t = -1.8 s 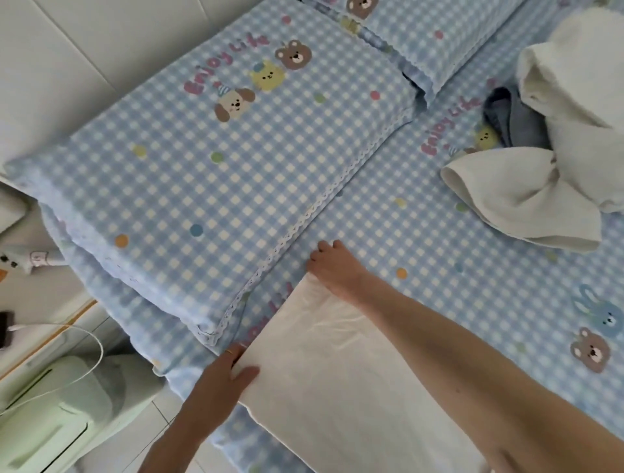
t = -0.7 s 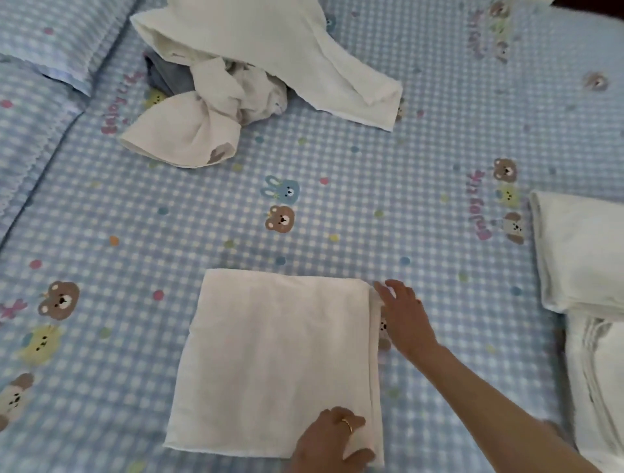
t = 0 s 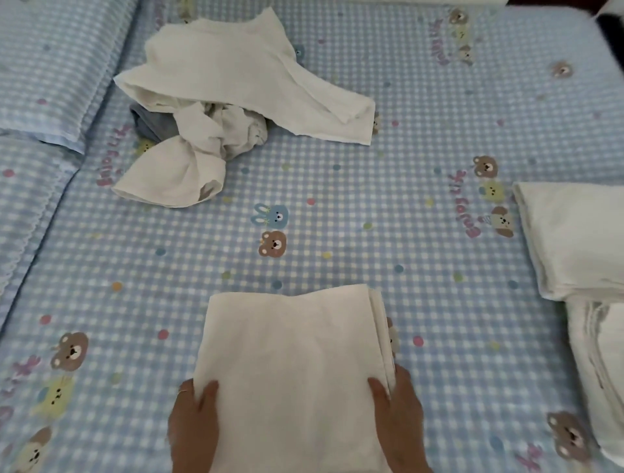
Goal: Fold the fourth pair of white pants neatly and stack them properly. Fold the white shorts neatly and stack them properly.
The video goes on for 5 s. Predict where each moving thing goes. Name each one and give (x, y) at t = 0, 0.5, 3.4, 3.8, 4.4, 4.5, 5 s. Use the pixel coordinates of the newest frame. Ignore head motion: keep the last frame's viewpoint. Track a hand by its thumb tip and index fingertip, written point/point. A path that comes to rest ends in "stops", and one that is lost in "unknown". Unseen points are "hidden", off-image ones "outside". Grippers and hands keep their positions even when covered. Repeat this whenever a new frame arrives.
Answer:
folded white pants: (294, 380) (503, 292) (581, 237) stops
white shorts: (190, 154) (190, 154) hidden (259, 312) (264, 312) (273, 315) (288, 298)
left hand: (215, 383)/(199, 385) (469, 265)/(462, 267) unknown
right hand: (371, 381)/(386, 366) outside unknown

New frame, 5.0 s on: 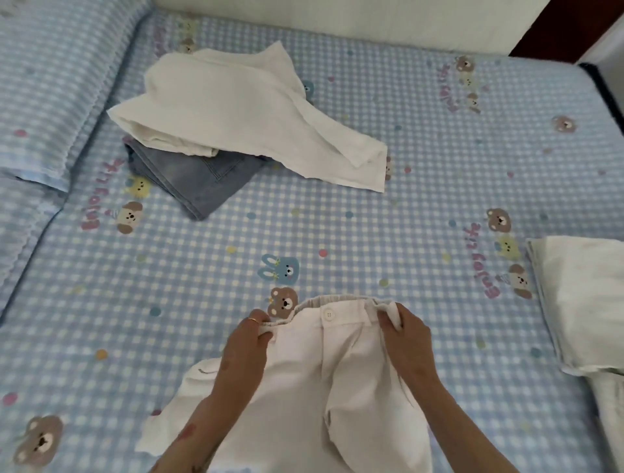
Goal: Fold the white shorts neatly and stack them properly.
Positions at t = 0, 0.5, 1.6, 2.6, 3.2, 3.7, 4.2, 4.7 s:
white shorts: (312, 390) (571, 466) (357, 471) (356, 460) outside stops
left hand: (266, 333)/(273, 325) (198, 401)/(156, 405) outside (168, 426)/(203, 407) (437, 333)/(439, 332) unknown
right hand: (380, 309)/(374, 315) outside outside outside outside unknown

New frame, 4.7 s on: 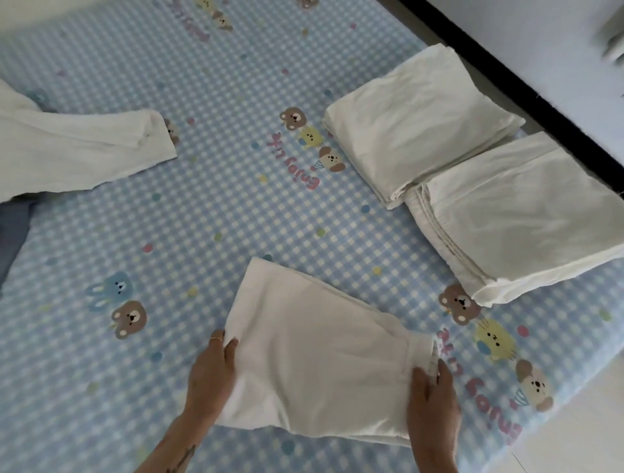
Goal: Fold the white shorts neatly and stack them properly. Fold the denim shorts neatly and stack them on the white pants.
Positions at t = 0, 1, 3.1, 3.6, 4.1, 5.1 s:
white shorts: (322, 361) (413, 135) hidden hidden (418, 133) (418, 133)
blue denim shorts: (12, 234) hidden (60, 224) (143, 280) (233, 340) (243, 333)
left hand: (229, 341)/(225, 338) (395, 135)/(368, 130) unknown
right hand: (416, 372)/(435, 356) (472, 70)/(482, 50) outside unknown

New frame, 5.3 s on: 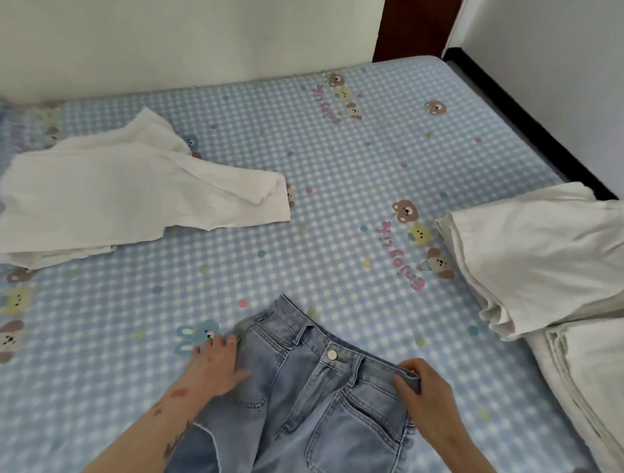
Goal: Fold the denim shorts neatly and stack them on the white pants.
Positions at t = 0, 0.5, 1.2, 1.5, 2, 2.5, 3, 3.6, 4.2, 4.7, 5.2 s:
blue denim shorts: (302, 405) (285, 404) (290, 400) (280, 390) (302, 386) (341, 398) (350, 397) hidden hidden hidden hidden
left hand: (250, 367)/(234, 334) (210, 421)/(171, 410) (176, 376)/(159, 353) (186, 353)/(176, 326) (292, 322)/(310, 288) (329, 306)/(332, 295) (271, 293)/(280, 294) unknown
right hand: (395, 376)/(398, 373) (306, 318)/(290, 296) (303, 313)/(284, 299) (309, 288)/(301, 269) (371, 360)/(379, 359) (431, 395)/(437, 391) (435, 381)/(440, 377) unknown

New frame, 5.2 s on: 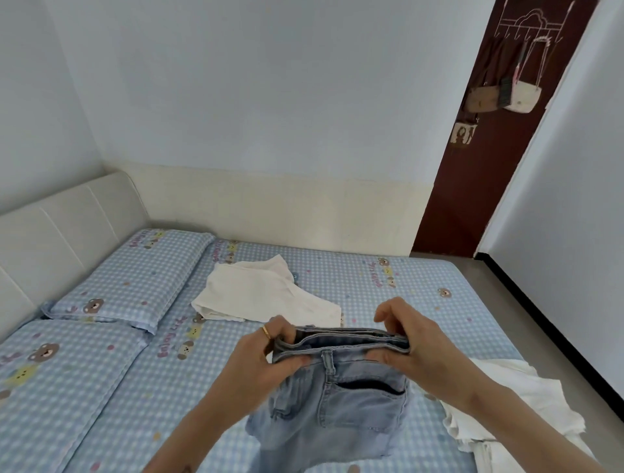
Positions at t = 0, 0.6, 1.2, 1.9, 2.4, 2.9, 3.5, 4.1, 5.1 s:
blue denim shorts: (331, 400) (285, 439) (278, 445) (294, 449) (273, 439) (270, 430) (290, 442) (436, 385) (504, 395)
left hand: (310, 359)/(288, 350) (251, 416)/(241, 420) (274, 421)/(277, 413) (252, 458)/(254, 440) unknown
right hand: (366, 351)/(373, 325) (315, 396)/(321, 404) (333, 454)/(329, 453) (318, 433)/(327, 430) (257, 421)/(258, 421) (256, 427)/(259, 410) outside/(357, 447) (481, 395)/(491, 381) (530, 405)/(537, 390)

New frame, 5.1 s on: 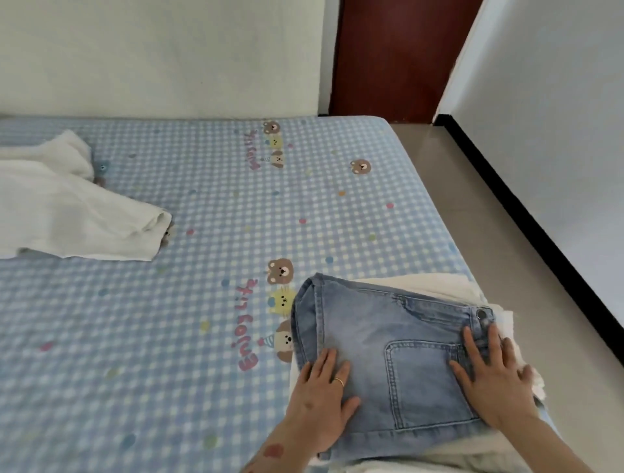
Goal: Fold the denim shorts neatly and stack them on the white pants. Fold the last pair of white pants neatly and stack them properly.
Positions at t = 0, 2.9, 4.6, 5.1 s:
blue denim shorts: (395, 366) (317, 296) stops

